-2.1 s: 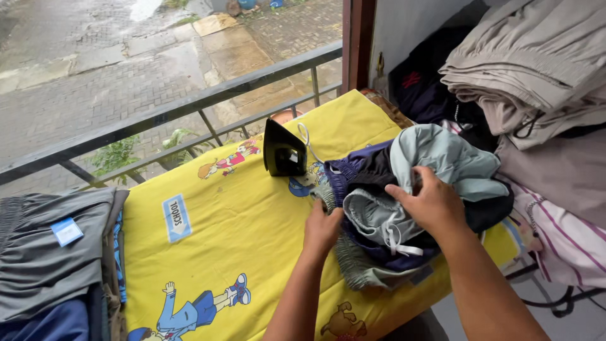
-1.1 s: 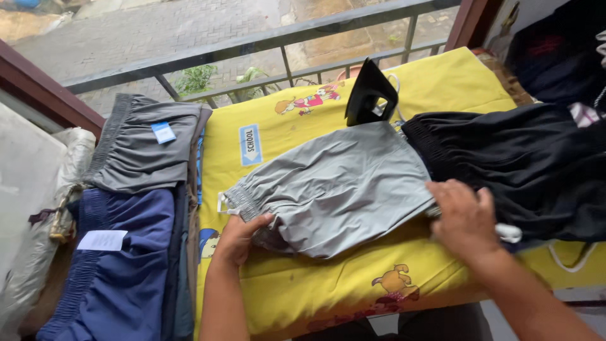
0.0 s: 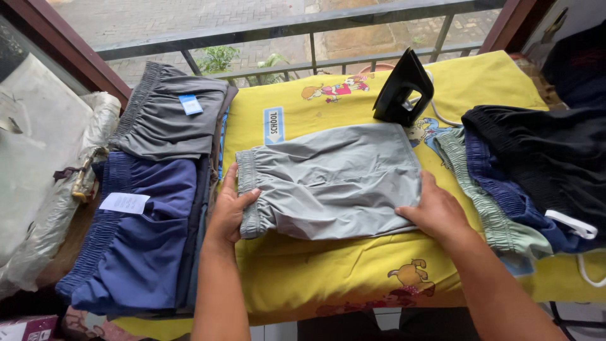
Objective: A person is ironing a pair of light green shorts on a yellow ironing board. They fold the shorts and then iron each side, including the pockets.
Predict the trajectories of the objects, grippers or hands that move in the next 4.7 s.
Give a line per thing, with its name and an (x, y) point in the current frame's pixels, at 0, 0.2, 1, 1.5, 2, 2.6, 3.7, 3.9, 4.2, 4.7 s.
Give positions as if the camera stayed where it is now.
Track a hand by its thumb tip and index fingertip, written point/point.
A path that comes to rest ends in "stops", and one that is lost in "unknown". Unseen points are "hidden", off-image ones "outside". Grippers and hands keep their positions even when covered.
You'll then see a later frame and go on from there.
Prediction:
light gray-green shorts: (329, 182) (331, 169) (344, 181) (350, 180) (348, 176) (343, 175) (345, 177) (343, 176) (349, 177) (339, 177)
black clothes iron: (404, 92) (404, 92) (404, 92) (404, 92) (404, 92) (404, 92) (404, 92) (404, 92) (404, 92) (406, 73)
left hand: (259, 190)/(234, 163) (261, 172)/(239, 148) (262, 185)/(244, 172) (324, 166)/(314, 148) (323, 170)/(294, 148) (333, 165)/(307, 135) (323, 151)/(302, 132) (335, 165)/(314, 135) (332, 167)/(309, 140) (327, 161)/(307, 137)
right hand: (396, 211)/(423, 174) (402, 181)/(410, 153) (421, 185)/(435, 171) (325, 174)/(324, 152) (397, 159)/(423, 141) (360, 149)/(366, 129) (349, 148)/(356, 126) (348, 158)/(353, 133) (378, 143)/(395, 124) (414, 71)/(427, 75)

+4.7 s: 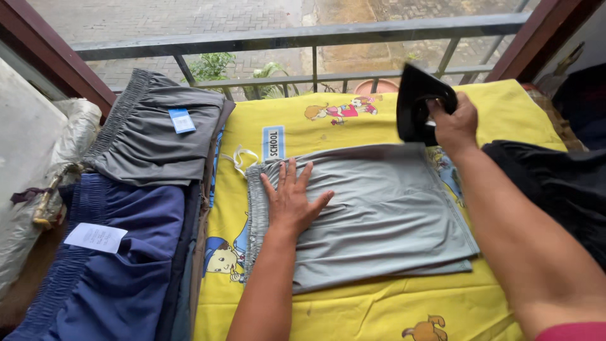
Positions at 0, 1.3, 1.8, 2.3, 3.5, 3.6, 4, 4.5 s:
black clothes iron: (424, 106) (447, 234) (377, 266) (322, 272) (345, 185) (382, 174) (417, 219) (472, 226)
left hand: (332, 196)/(311, 166) (321, 192)/(304, 165) (326, 270)/(298, 225) (217, 253)/(207, 220) (305, 255)/(283, 224) (306, 255)/(284, 223) (338, 233)/(316, 201) (385, 221)/(394, 202)
right hand: (428, 102)/(442, 107) (430, 202)/(453, 206) (362, 259)/(366, 239) (308, 265)/(316, 244) (331, 168)/(349, 159) (364, 156)/(386, 149) (395, 189)/(416, 185) (441, 203)/(477, 204)

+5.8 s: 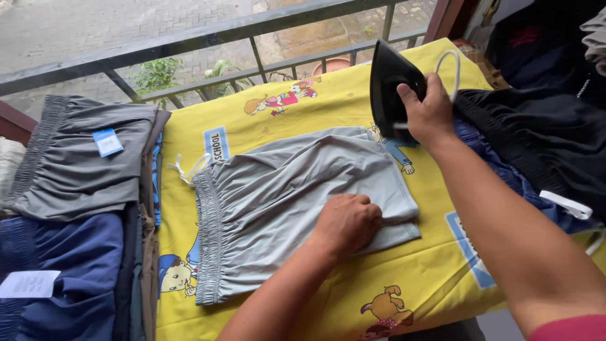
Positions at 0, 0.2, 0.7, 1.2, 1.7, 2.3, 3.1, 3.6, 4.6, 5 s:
light gray-green shorts: (308, 208) (305, 211) (313, 203) (312, 203) (311, 196) (308, 209) (314, 202) (310, 201) (301, 205) (301, 205)
left hand: (379, 223)/(373, 222) (389, 236)/(384, 235) (250, 169)/(243, 156) (238, 162)/(230, 155) (220, 155)/(216, 160) (350, 139)/(339, 137) (373, 111)/(361, 111) (295, 182)/(270, 153) (367, 262)/(361, 204) (358, 230)/(353, 197)
right hand: (409, 82)/(419, 89) (408, 86)/(418, 90) (386, 138)/(398, 143) (361, 139)/(373, 147) (362, 100)/(373, 105) (394, 204)/(403, 198) (406, 217)/(419, 195) (336, 194)/(344, 160) (395, 124)/(403, 135) (414, 94)/(429, 96)

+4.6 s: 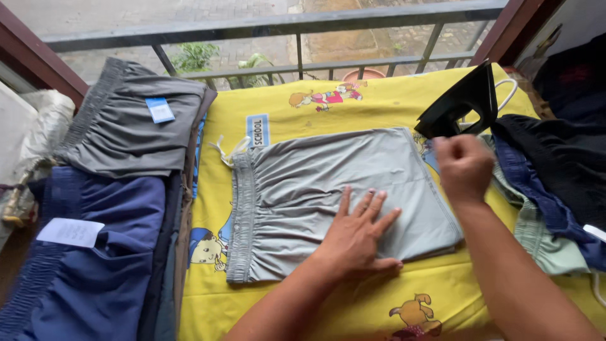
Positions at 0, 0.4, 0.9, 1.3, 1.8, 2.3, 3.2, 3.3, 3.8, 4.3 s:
black clothes iron: (461, 106) (456, 108) (384, 182) (412, 180) (358, 238) (281, 255) (272, 177) (277, 177) (378, 157) (427, 206)
left hand: (400, 268)/(399, 211) (397, 236)/(394, 203) (368, 237)/(331, 182) (365, 237)/(330, 181) (280, 242)/(259, 214) (192, 251)/(188, 219) (269, 248)/(254, 215) stops
right hand: (440, 139)/(447, 151) (465, 112)/(480, 117) (368, 155)/(389, 151) (396, 152)/(420, 152) (354, 234)/(361, 223) (264, 255)/(274, 233) (252, 158)/(272, 148) (255, 163)/(273, 151) (361, 137)/(377, 131) (400, 181)/(419, 179)

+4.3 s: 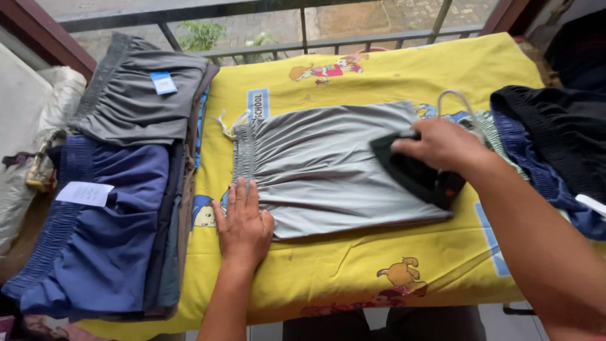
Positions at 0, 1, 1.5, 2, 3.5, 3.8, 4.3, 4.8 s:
black clothes iron: (419, 170) (461, 166) (469, 169) (437, 203) (348, 194) (343, 194) (341, 197) (327, 206)
left hand: (265, 215)/(253, 184) (376, 202)/(373, 201) (378, 206)/(376, 202) (343, 200)/(346, 186) (251, 206)/(241, 210) (273, 236)/(242, 210) (254, 223)/(242, 221) (262, 225)/(250, 226)
right hand: (393, 146)/(414, 146) (454, 135)/(477, 137) (463, 134)/(485, 149) (415, 194)/(435, 188) (327, 187)/(336, 172) (323, 188)/(328, 172) (322, 194)/(329, 181) (306, 205)/(314, 191)

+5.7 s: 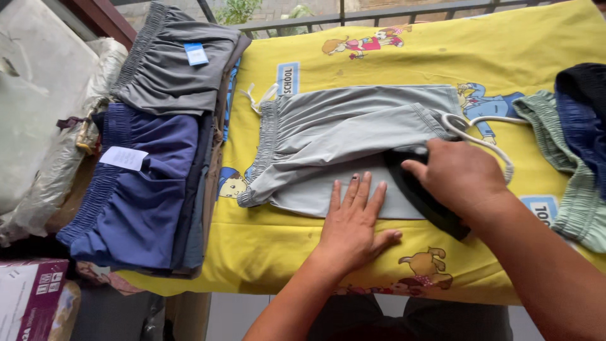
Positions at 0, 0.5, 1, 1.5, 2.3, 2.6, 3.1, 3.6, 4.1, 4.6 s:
black clothes iron: (426, 189) (425, 145) (428, 147) (424, 145) (418, 135) (407, 137) (383, 122) (318, 100) (419, 95) (476, 76)
left hand: (402, 233)/(384, 184) (402, 242)/(385, 193) (362, 128)/(359, 124) (350, 114)/(343, 107) (340, 165)/(325, 172) (351, 139)/(343, 140) (341, 153)/(338, 127) (320, 144)/(331, 125) (315, 140)/(315, 132) (319, 140)/(315, 133)
right hand: (404, 163)/(433, 161) (411, 106)/(436, 106) (410, 115)/(430, 111) (412, 110)/(427, 107) (405, 105)/(423, 105) (389, 119)/(403, 110) (364, 114)/(377, 102) (297, 88)/(312, 81) (397, 80)/(421, 74) (458, 38)/(488, 48)

